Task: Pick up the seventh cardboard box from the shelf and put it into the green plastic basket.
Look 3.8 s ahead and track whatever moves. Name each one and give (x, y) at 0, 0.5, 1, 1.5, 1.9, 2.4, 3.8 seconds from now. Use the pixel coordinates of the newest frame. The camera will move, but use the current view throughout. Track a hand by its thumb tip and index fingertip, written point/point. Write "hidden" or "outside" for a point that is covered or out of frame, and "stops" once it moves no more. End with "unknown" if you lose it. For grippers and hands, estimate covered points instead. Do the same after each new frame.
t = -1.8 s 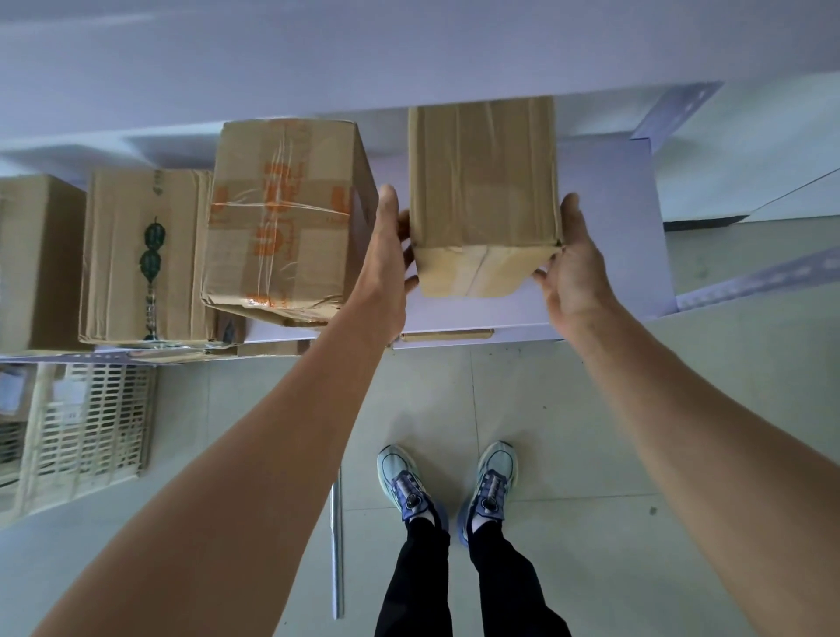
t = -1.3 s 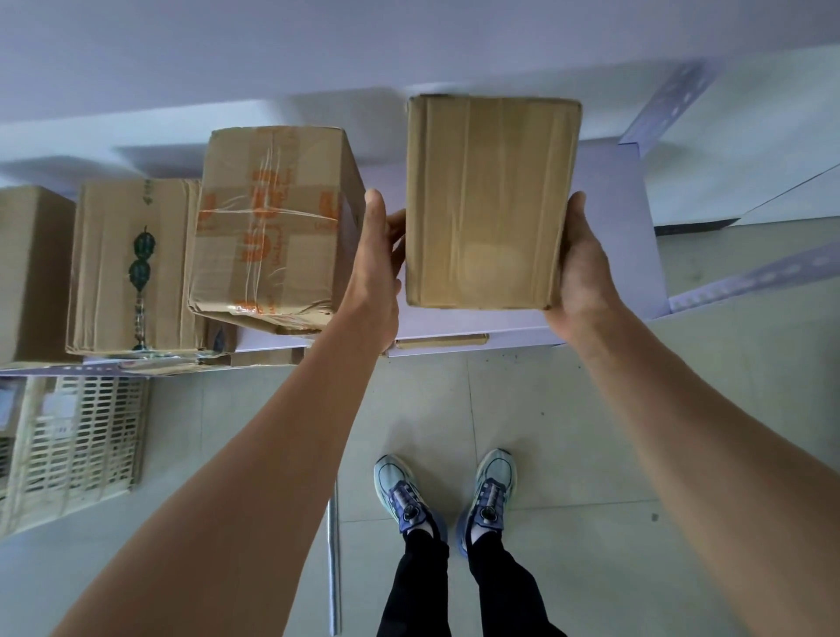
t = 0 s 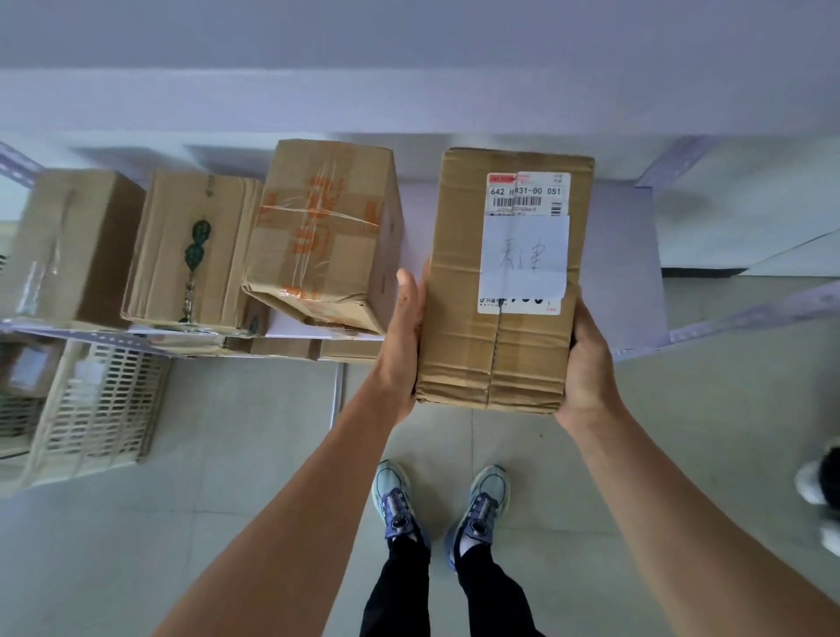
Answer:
narrow cardboard box with red-marked label: (504, 281) (457, 365) outside outside outside outside outside
left hand: (399, 275)/(450, 268) (258, 394)/(358, 361) outside outside outside outside outside
right hand: (562, 287)/(517, 278) (535, 394)/(454, 388) outside outside outside outside outside

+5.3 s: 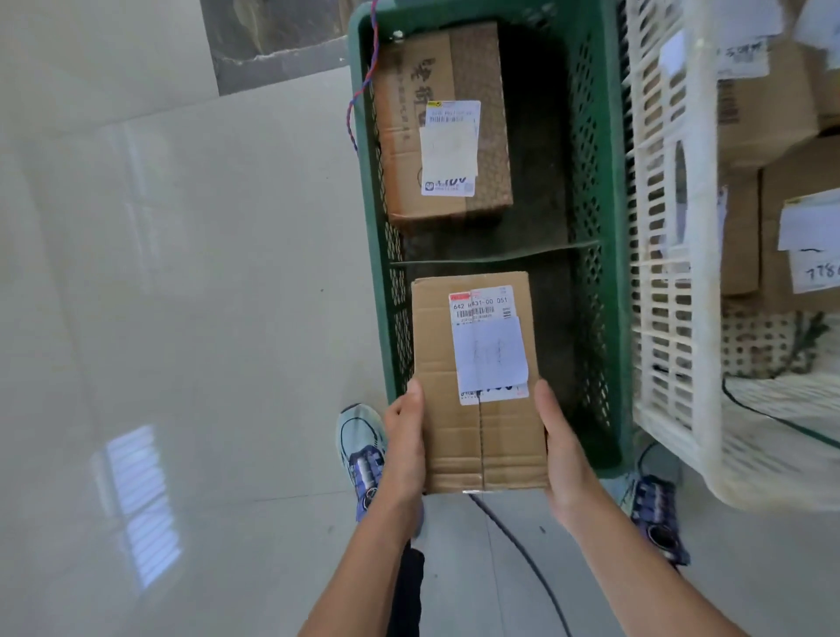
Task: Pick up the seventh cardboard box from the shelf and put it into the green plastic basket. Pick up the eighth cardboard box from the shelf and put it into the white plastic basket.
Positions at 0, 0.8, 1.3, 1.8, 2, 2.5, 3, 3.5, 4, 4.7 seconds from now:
narrow cardboard box with red-marked label: (476, 382) (446, 349) (432, 339) stops
left hand: (420, 373)/(448, 387) (417, 383)/(437, 386) (434, 327)/(454, 322) unknown
right hand: (535, 377)/(502, 369) (490, 351)/(482, 335) (611, 329)/(594, 284) unknown

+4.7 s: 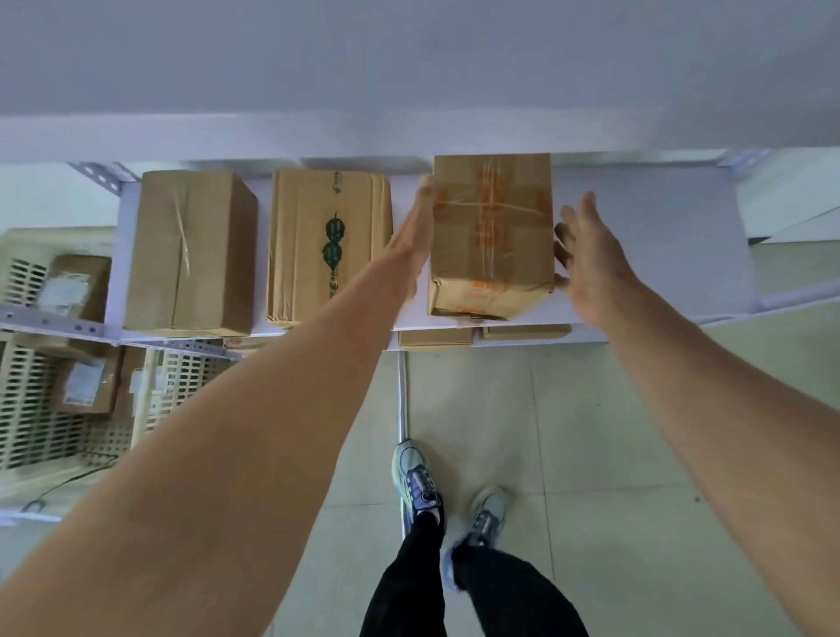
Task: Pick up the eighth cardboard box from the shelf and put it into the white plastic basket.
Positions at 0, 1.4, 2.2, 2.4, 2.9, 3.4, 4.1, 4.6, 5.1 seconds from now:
cardboard box with orange print: (491, 234) (519, 230) (503, 247) (509, 242) (501, 324) (397, 590) outside outside outside
left hand: (428, 175)/(434, 202) (417, 196)/(460, 221) (423, 258)/(473, 270) (419, 256)/(463, 259) (378, 354)/(447, 342) outside/(303, 631) outside outside outside
right hand: (586, 193)/(557, 211) (597, 215)/(549, 225) (571, 265)/(524, 268) (576, 268)/(533, 267) (594, 338)/(528, 351) (543, 593)/(455, 616) outside outside outside

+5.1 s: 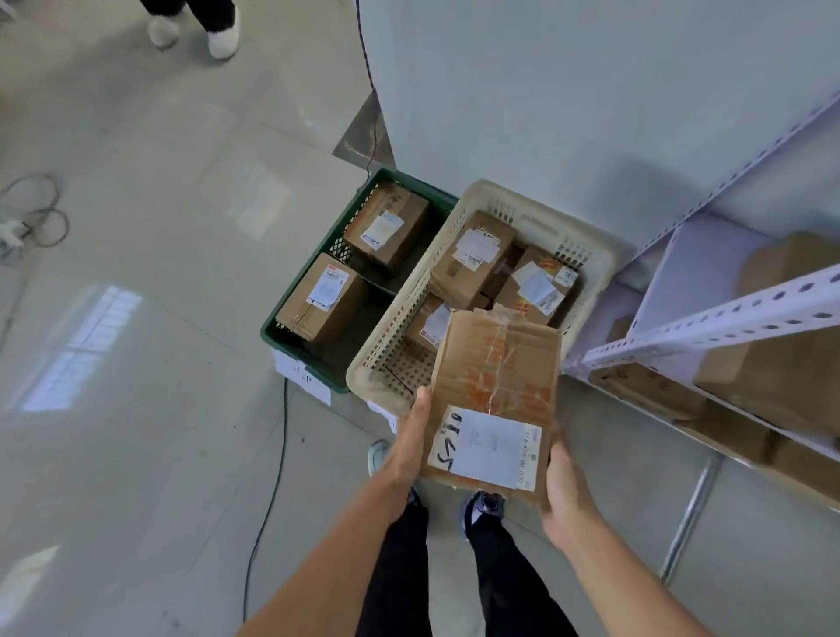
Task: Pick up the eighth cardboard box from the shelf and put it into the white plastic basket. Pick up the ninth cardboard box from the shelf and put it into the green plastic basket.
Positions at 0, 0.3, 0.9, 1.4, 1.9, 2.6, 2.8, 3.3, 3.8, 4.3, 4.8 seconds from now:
cardboard box with orange print: (492, 405) (490, 352) (526, 274) (536, 254) (533, 263) stops
left hand: (423, 388)/(450, 406) (441, 319)/(448, 345) (488, 254)/(497, 281) (495, 243)/(502, 259) (484, 236)/(481, 248) (578, 146)/(570, 154) (641, 113)/(617, 126) unknown
right hand: (550, 418)/(511, 428) (530, 376)/(502, 380) (557, 304)/(532, 303) (560, 282)/(542, 282) (580, 275)/(572, 275) (704, 193)/(676, 174) (830, 203)/(768, 157) unknown

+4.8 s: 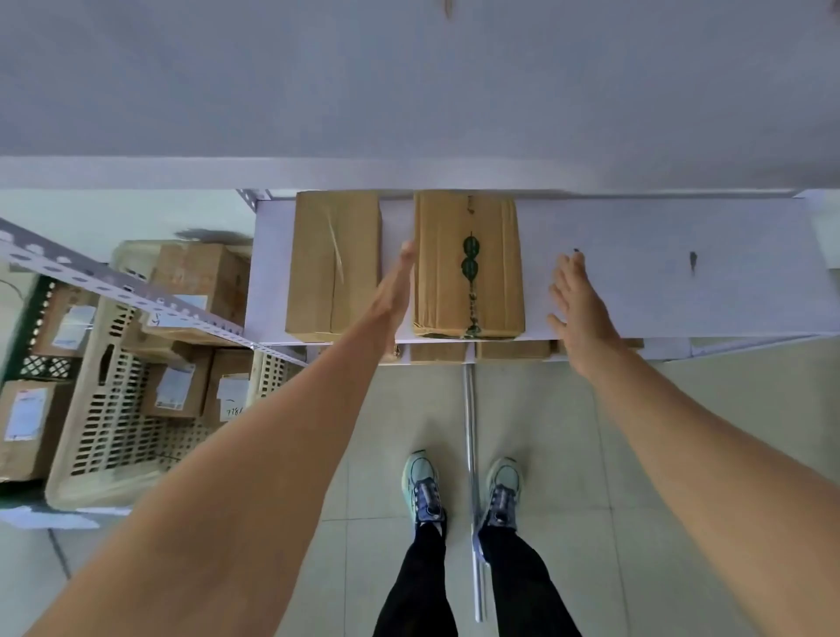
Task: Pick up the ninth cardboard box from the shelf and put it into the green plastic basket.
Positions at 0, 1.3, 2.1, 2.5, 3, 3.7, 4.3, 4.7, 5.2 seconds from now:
cardboard box with green logo: (469, 264) (478, 234) (475, 277) (472, 276) (442, 324) (172, 585) outside outside outside
left hand: (410, 241)/(410, 255) (380, 235)/(413, 247) (395, 261)/(411, 258) (385, 260)/(403, 251) (313, 321)/(364, 304) outside outside outside outside
right hand: (578, 255)/(561, 259) (568, 243)/(527, 261) (552, 272)/(518, 265) (548, 269)/(530, 263) (543, 319)/(513, 295) outside/(300, 483) outside outside outside

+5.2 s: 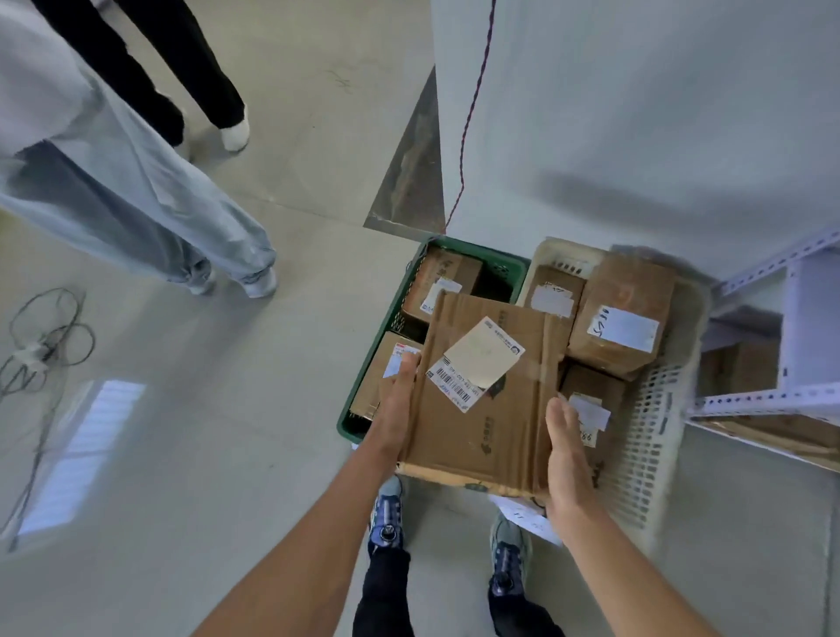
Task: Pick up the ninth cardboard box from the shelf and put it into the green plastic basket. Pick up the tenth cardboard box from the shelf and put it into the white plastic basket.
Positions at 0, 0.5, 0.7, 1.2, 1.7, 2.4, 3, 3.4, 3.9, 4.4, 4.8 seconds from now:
cardboard box with green logo: (482, 393) (449, 298) (447, 295) (443, 279) stops
left hand: (411, 351)/(450, 369) (412, 276)/(428, 294) (420, 270)/(414, 289) (413, 266)/(422, 276) (425, 266)/(431, 271) (764, 293)/(717, 289) unknown
right hand: (552, 398)/(553, 388) (480, 307)/(490, 309) (472, 302)/(476, 305) (462, 291)/(472, 297) (490, 296)/(495, 294) outside unknown

